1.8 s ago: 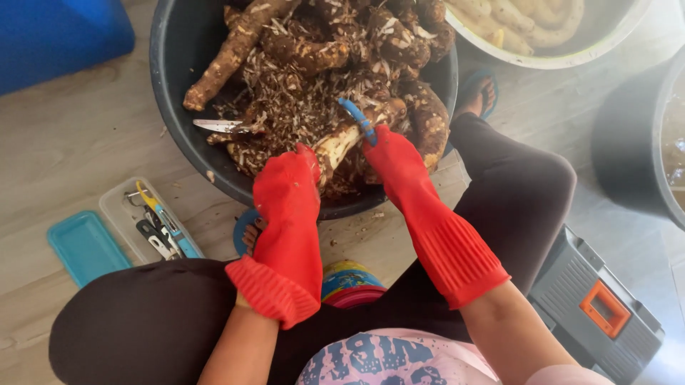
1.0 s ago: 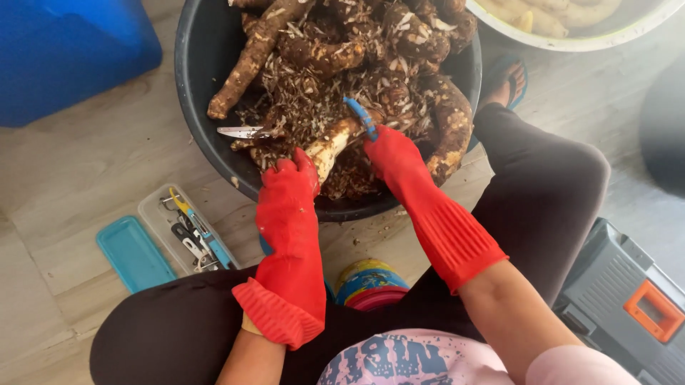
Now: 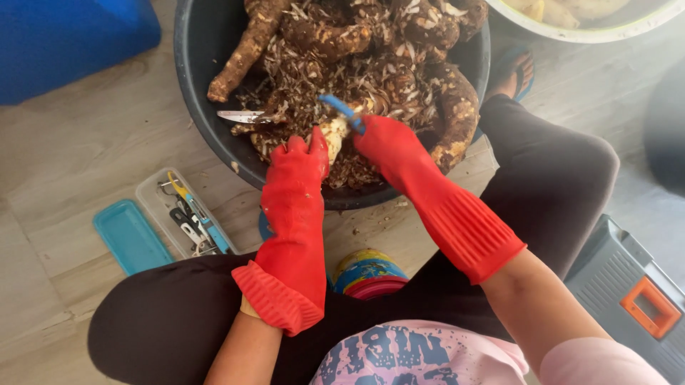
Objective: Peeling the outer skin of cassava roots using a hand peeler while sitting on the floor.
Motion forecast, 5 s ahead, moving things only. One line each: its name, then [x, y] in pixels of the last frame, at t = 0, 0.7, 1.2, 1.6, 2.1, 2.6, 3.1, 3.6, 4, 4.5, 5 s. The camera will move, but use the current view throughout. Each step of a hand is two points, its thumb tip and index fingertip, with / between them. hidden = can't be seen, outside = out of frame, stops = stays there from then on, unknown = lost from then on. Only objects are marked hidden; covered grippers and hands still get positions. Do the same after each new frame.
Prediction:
blue hand peeler: [347, 113] [365, 109] [360, 109] [361, 107] [340, 121] [371, 101] [373, 108] [322, 142] [317, 150] [325, 145] [334, 134]
left hand: [316, 139]/[306, 161] [330, 152]/[301, 132] [340, 156]/[304, 119] [339, 160]/[305, 119] [343, 163]/[311, 118] [342, 160]/[310, 115] [335, 154]/[302, 119] [294, 164]/[308, 112] [287, 171]/[303, 118] [288, 163]/[290, 120] [285, 176]/[293, 118]
right hand: [355, 139]/[365, 139] [364, 134]/[371, 139] [365, 137]/[372, 136] [364, 136]/[367, 137] [350, 149]/[354, 143] [366, 134]/[370, 130] [363, 135]/[363, 137] [324, 172]/[333, 171] [319, 182]/[329, 175] [320, 173]/[328, 170] [327, 162]/[335, 169]

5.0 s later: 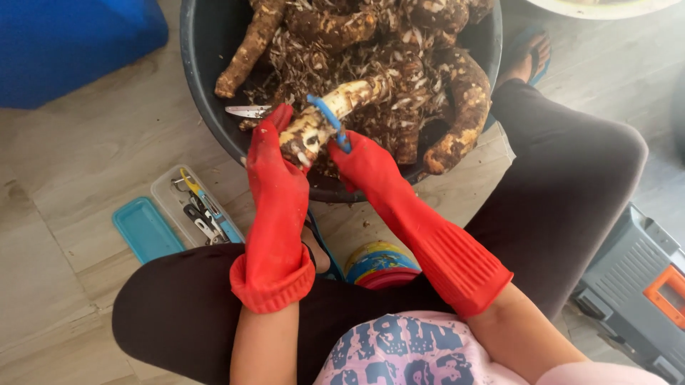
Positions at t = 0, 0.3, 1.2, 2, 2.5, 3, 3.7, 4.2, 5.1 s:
partly peeled cassava root: [330, 109] [328, 110] [335, 104] [331, 103] [332, 101] [340, 98] [330, 99] [328, 100] [319, 100]
blue hand peeler: [333, 122] [318, 135] [327, 123] [308, 145] [303, 154] [303, 144] [348, 141] [337, 136] [353, 124]
left hand: [282, 168]/[287, 107] [282, 162]/[293, 100] [280, 115]/[291, 84] [270, 93]/[283, 85] [261, 105]/[277, 92] [268, 89]/[271, 86] [275, 98]/[271, 99] [280, 95]/[271, 94] [267, 107]/[273, 91]
right hand: [327, 152]/[336, 158] [325, 168]/[331, 168] [324, 160]/[333, 158] [306, 171]/[316, 164] [308, 183]/[316, 174] [312, 173]/[319, 170] [355, 165]/[362, 165] [373, 150]/[370, 139] [345, 147]/[358, 147]

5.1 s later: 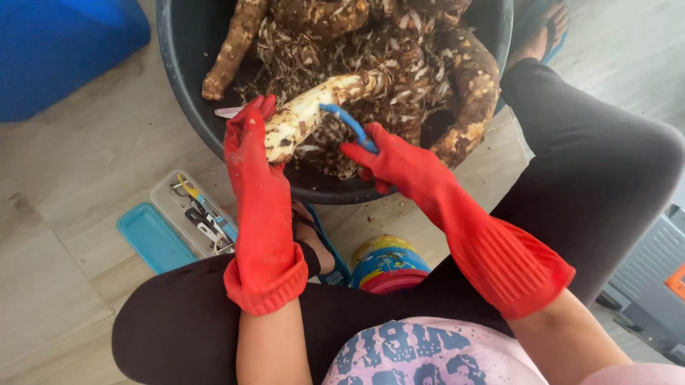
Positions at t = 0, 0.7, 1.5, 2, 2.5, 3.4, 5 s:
partly peeled cassava root: [311, 106] [328, 111] [329, 107] [335, 110] [339, 108] [331, 107] [323, 108]
blue hand peeler: [352, 125] [335, 164] [336, 172] [368, 123] [399, 82] [381, 84] [356, 90]
left hand: [257, 117]/[263, 99] [279, 120]/[287, 106] [277, 116]/[289, 102] [310, 118]/[286, 108] [296, 121]/[291, 127] [287, 128]/[284, 115] [278, 103]/[275, 114]
right hand: [345, 151]/[359, 148] [349, 182]/[349, 205] [339, 180]/[322, 210] [355, 144]/[363, 157] [381, 100]/[389, 114] [371, 104]/[376, 116] [371, 116]/[371, 110]

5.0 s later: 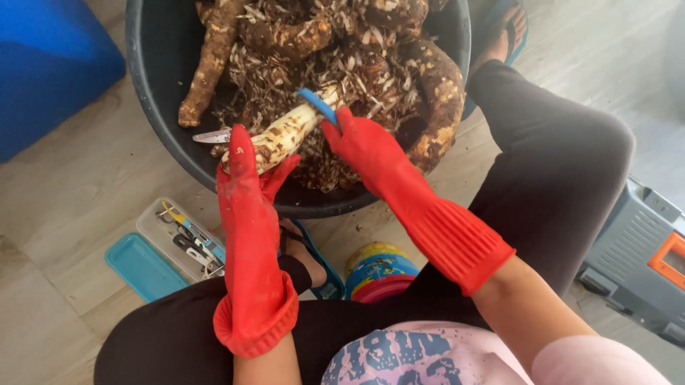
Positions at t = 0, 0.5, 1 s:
blue hand peeler: [323, 108] [329, 118] [354, 98]
left hand: [237, 132]/[242, 139] [226, 120]/[231, 135] [215, 135]/[233, 138]
right hand: [341, 132]/[340, 126] [327, 136]/[339, 142] [346, 117]/[351, 128]

